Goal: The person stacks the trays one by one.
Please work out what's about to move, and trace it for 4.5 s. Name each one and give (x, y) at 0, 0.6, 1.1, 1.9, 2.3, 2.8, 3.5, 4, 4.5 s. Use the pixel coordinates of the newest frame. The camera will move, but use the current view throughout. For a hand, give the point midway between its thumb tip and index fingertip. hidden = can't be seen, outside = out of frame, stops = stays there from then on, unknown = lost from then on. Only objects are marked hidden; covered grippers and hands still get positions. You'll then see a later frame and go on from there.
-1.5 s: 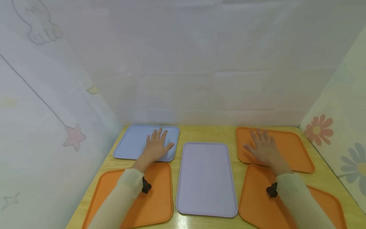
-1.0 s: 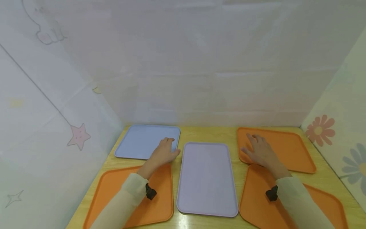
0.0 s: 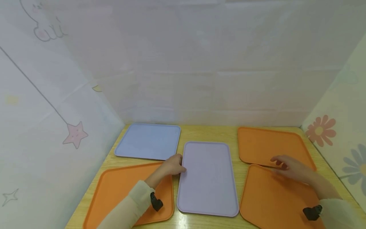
orange tray: (286, 202) (286, 202) (287, 203) (289, 201) (290, 195) (280, 181) (251, 167) (235, 162) (223, 164)
left hand: (179, 166) (177, 165) (178, 161) (178, 160) (179, 160) (180, 159) (192, 150) (200, 153) (192, 154)
right hand: (267, 167) (284, 180) (287, 179) (291, 174) (293, 167) (286, 156) (268, 152) (256, 155) (245, 160)

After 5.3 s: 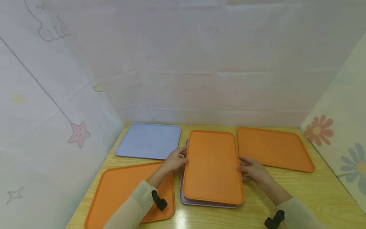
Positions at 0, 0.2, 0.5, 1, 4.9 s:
orange tray: (213, 166) (212, 167) (210, 168) (210, 170) (207, 175)

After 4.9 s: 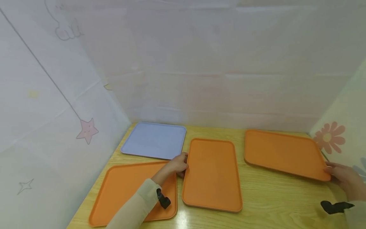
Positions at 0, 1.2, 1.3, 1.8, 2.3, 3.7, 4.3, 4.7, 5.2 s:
orange tray: hidden (247, 150) (245, 151) (234, 154) (229, 153) (219, 145) (218, 151) (215, 162) (215, 164)
left hand: (184, 160) (192, 146) (192, 146) (194, 147) (189, 148) (185, 152) (180, 144) (187, 146) (187, 151)

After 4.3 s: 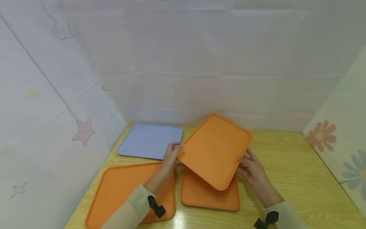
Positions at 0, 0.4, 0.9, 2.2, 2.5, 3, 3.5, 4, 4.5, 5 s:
orange tray: (216, 150) (212, 161) (213, 163) (210, 171) stops
orange tray: (130, 190) (130, 190) (130, 190) (130, 190) (130, 190) (130, 190) (130, 190) (130, 190) (130, 190) (144, 189)
left hand: (178, 144) (185, 146) (185, 151) (182, 160) (182, 161) (161, 157) (144, 159) (135, 162) (132, 164) (132, 166)
right hand: (238, 152) (235, 154) (233, 152) (227, 162) stops

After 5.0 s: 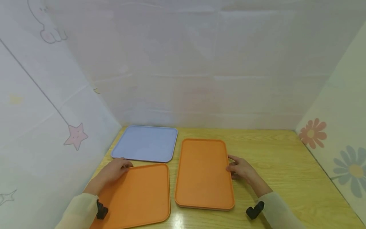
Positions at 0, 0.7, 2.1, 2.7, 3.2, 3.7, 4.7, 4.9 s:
orange tray: (132, 195) (131, 191) (189, 158) (199, 161) (203, 165) (203, 169) stops
left hand: (127, 169) (122, 161) (160, 152) (171, 155) (175, 160) (176, 164) stops
right hand: (222, 163) (222, 163) (213, 154) (219, 156) (223, 160) (224, 163) stops

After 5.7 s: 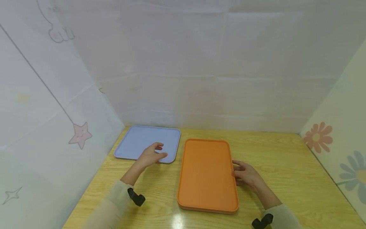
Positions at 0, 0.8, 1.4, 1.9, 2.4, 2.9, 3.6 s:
left hand: (161, 149) (131, 134) (126, 137) (124, 140) (118, 147) (113, 145) (108, 139)

